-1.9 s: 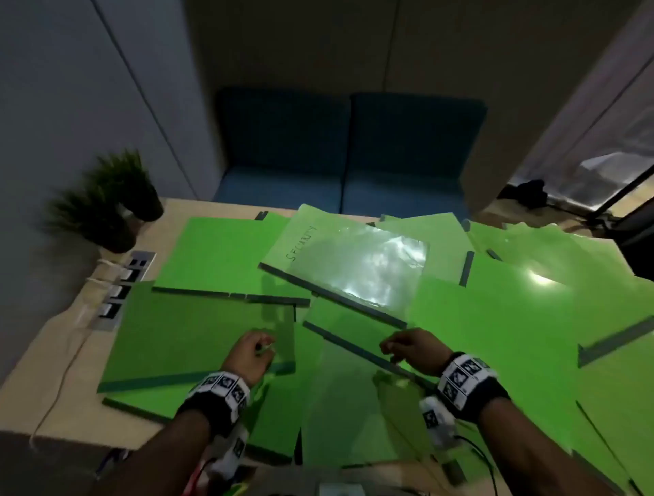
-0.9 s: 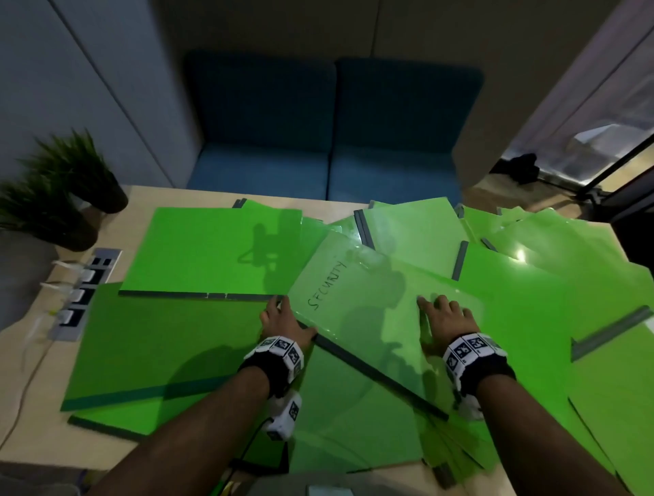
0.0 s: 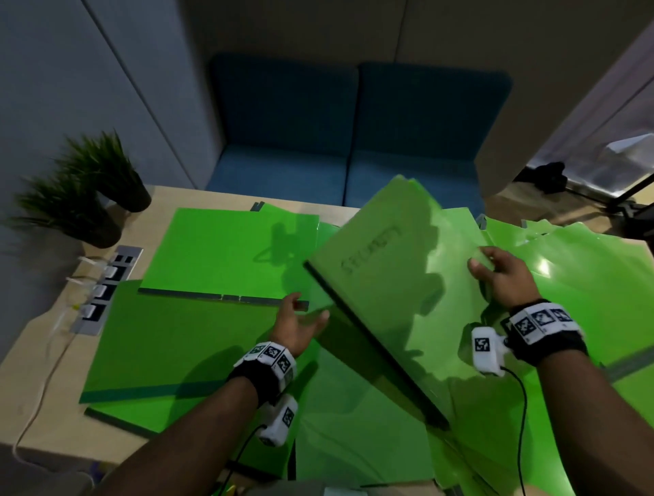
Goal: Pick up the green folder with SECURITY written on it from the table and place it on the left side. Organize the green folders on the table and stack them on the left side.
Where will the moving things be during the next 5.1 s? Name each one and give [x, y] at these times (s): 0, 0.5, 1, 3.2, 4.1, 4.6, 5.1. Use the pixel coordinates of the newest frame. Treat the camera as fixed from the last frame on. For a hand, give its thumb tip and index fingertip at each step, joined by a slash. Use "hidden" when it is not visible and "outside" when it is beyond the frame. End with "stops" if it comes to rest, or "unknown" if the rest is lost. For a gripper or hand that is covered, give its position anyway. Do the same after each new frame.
light green folder with handwritten SECURITY: [409, 291] [267, 294] [189, 357] [338, 279] hidden hidden hidden
bright green folder with worn grey spine: [233, 256] [233, 256] [271, 265] [502, 180] [362, 323] [373, 322] [368, 367]
left hand: [333, 311]/[301, 293] [242, 317]/[232, 325] [160, 370]/[145, 383] [316, 295]/[310, 289] [324, 236]/[317, 200] [331, 256]/[322, 207] [334, 273]/[310, 255]
right hand: [461, 256]/[469, 254] [335, 280]/[339, 266] [287, 330]/[278, 305] [521, 260]/[533, 251] [404, 365]/[413, 327] [410, 233]/[437, 209] [398, 266]/[409, 256]

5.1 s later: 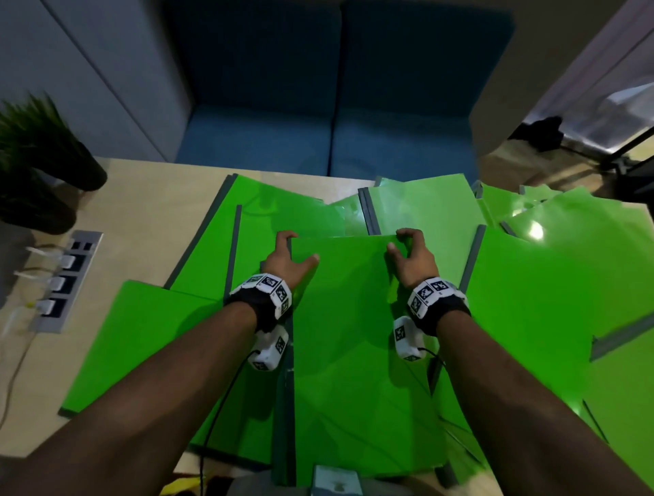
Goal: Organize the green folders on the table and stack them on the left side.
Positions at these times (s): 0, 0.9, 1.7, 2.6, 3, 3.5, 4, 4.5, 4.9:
bright green folder with worn grey spine: [358, 348] [378, 297] [434, 281] [442, 303] [460, 311] hidden hidden hidden hidden
bright green folder with dark spine: [169, 363] [188, 383] [249, 339] [302, 294] [450, 250] [514, 309] [496, 330] [447, 332] [443, 330]
pale green folder: hidden [357, 429] [357, 429] [304, 405] [369, 368] [412, 415] [416, 445] [408, 445] [406, 441]
green folder with thin grey spine: [266, 235] [266, 235] [266, 235] [266, 235] [266, 235] [266, 235] [266, 235] [303, 303] [277, 279]
left hand: [318, 255]/[292, 235] [133, 412]/[88, 402] [187, 294]/[181, 292] [220, 257]/[217, 251] [309, 205]/[304, 182] [393, 268]/[379, 236] [376, 301]/[360, 258] [266, 295]/[208, 300] [227, 269]/[207, 269]
right hand: [389, 243]/[399, 232] [416, 268]/[430, 270] [482, 265]/[500, 263] [494, 284]/[511, 286] [495, 285]/[509, 287] [494, 285]/[496, 292] [487, 291]/[484, 292] [466, 304]/[479, 304] [468, 306]/[485, 304]

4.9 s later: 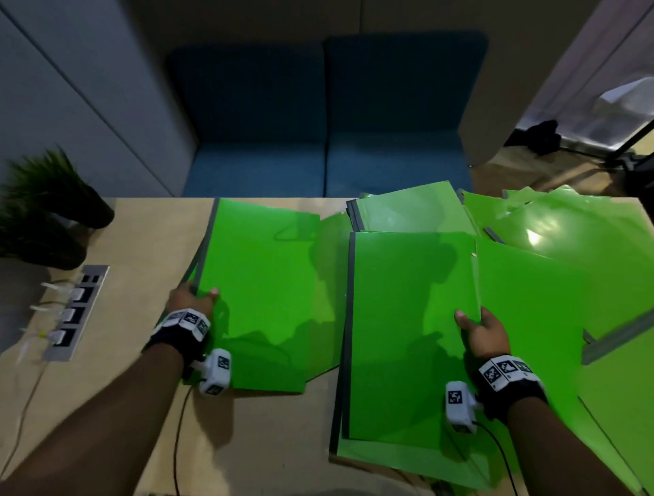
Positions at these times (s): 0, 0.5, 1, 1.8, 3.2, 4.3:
green folder with thin grey spine: [261, 297] [239, 312] [252, 323] [261, 333] [411, 345] [552, 348]
green folder with long grey spine: [194, 274] [245, 214] [261, 223] [272, 226] hidden hidden
bright green folder with grey spine: [531, 312] [531, 312] [531, 312] [531, 312] [531, 312] [486, 279]
left hand: [218, 291]/[201, 293] [201, 308]/[177, 302] [236, 317]/[175, 308] [245, 329]/[200, 315] [359, 313]/[348, 318] [450, 324]/[430, 333]
right hand: [456, 313]/[476, 310] [456, 312]/[475, 310] [457, 310]/[474, 308] [456, 311]/[476, 308] [455, 321]/[487, 307] [613, 343]/outside

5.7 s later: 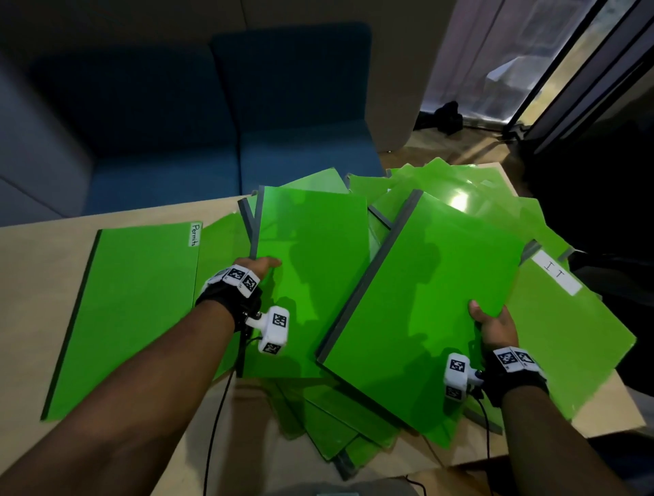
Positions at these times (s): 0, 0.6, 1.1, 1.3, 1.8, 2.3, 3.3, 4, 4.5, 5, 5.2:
green folder with thin grey spine: [424, 307] [423, 312] [382, 264] [327, 277] [303, 307] [305, 311] hidden hidden hidden hidden hidden
green folder labelled Permits: [133, 312] [133, 312] [133, 312] [133, 312] [133, 312] [141, 209] [329, 226] hidden hidden hidden hidden
bright green folder with grey spine: [307, 278] [300, 268] [142, 262] [125, 309] [135, 316] [58, 256] [272, 312] [208, 359] [210, 358] [209, 368] [209, 367]
pale green folder with wide grey spine: [312, 184] [287, 169] [209, 234] [190, 280] [198, 293] [130, 166] hidden hidden hidden hidden hidden
left hand: [281, 259]/[255, 268] [269, 248]/[247, 247] [94, 257]/[84, 269] [78, 298]/[61, 314] [97, 312]/[57, 328] [12, 271]/[11, 263] [207, 276]/[206, 292] [152, 277]/[119, 242] [153, 274]/[140, 265] [155, 278]/[151, 269] [146, 276]/[115, 253]
right hand: [470, 305]/[485, 300] [467, 301]/[490, 299] [429, 249]/[454, 256] [362, 251]/[380, 247] [330, 271]/[357, 265] [330, 273]/[363, 266] [292, 273]/[323, 259] [232, 265]/[272, 241] [224, 249]/[235, 244] [224, 268]/[234, 257] [224, 265]/[244, 245]

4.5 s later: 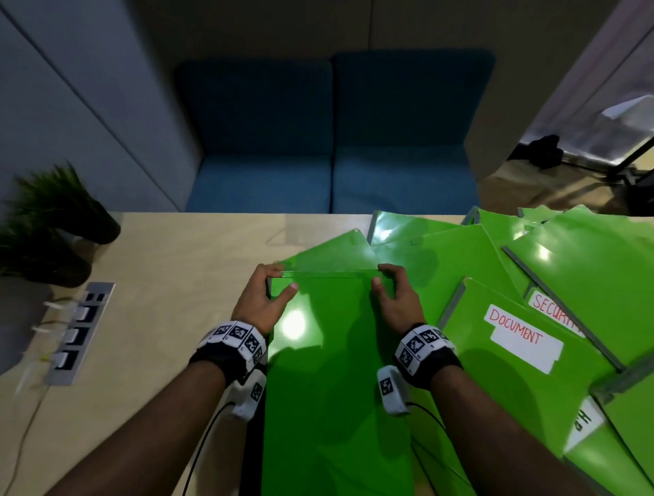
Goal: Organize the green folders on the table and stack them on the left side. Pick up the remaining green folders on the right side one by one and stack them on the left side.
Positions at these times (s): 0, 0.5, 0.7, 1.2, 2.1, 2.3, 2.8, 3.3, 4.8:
bright green folder with grey spine: [335, 380] [330, 389] [332, 388] [329, 393] [260, 382] [232, 401] [241, 386] [288, 367] [294, 397]
olive green folder with white speck: [332, 256] [332, 256] [332, 256] [332, 256] [332, 256] [320, 328] [384, 299] [478, 348] [430, 333]
green folder labelled DOCUMENT: [511, 368] [511, 368] [511, 368] [511, 368] [511, 368] [511, 368] [511, 368] [511, 368] [428, 441]
left hand: [295, 286]/[284, 274] [296, 290]/[292, 279] [290, 287]/[264, 259] [283, 310]/[271, 314] [211, 336]/[201, 356] [182, 355]/[171, 395] [199, 338]/[180, 375] [251, 314]/[225, 346] [256, 355]/[235, 351]
right hand: [372, 274]/[376, 269] [362, 291]/[368, 281] [366, 289]/[382, 271] [369, 309]/[390, 303] [355, 304]/[377, 291] [368, 319]/[403, 294] [451, 284]/[470, 278] [520, 373]/[546, 388] [481, 310]/[508, 294]

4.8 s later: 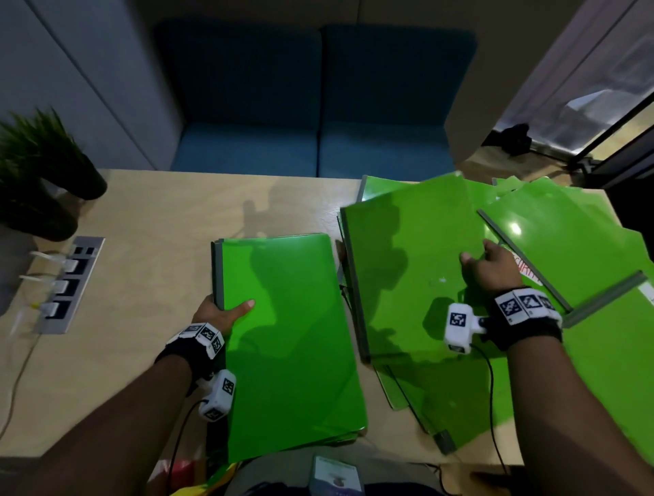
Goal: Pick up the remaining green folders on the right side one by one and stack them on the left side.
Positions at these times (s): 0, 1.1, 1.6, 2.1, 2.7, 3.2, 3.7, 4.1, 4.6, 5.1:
bright green folder with grey spine: [288, 343] [276, 428] [264, 244] [262, 236] [269, 247] [281, 241] stops
olive green folder with white speck: [417, 271] [289, 315] [287, 338] [288, 343] [289, 356] [267, 336] stops
glossy green folder with grey spine: [392, 241] [392, 241] [392, 241] [392, 241] [404, 242] [418, 282] [432, 286] [424, 241] [431, 305] [414, 314]
left hand: [253, 302]/[231, 301] [232, 298]/[220, 298] [237, 313]/[222, 307] [243, 305]/[214, 308] [244, 299]/[216, 306] [243, 301]/[216, 311] [239, 296]/[216, 308] [223, 282]/[204, 298] stops
right hand: [460, 255]/[482, 244] [335, 302]/[347, 282] [344, 321]/[346, 295] [291, 294]/[291, 258] [382, 262]/[386, 245] [411, 284]/[422, 236] [431, 277]/[447, 233] [440, 225]/[477, 236] [438, 278]/[464, 272] [427, 290]/[442, 255]

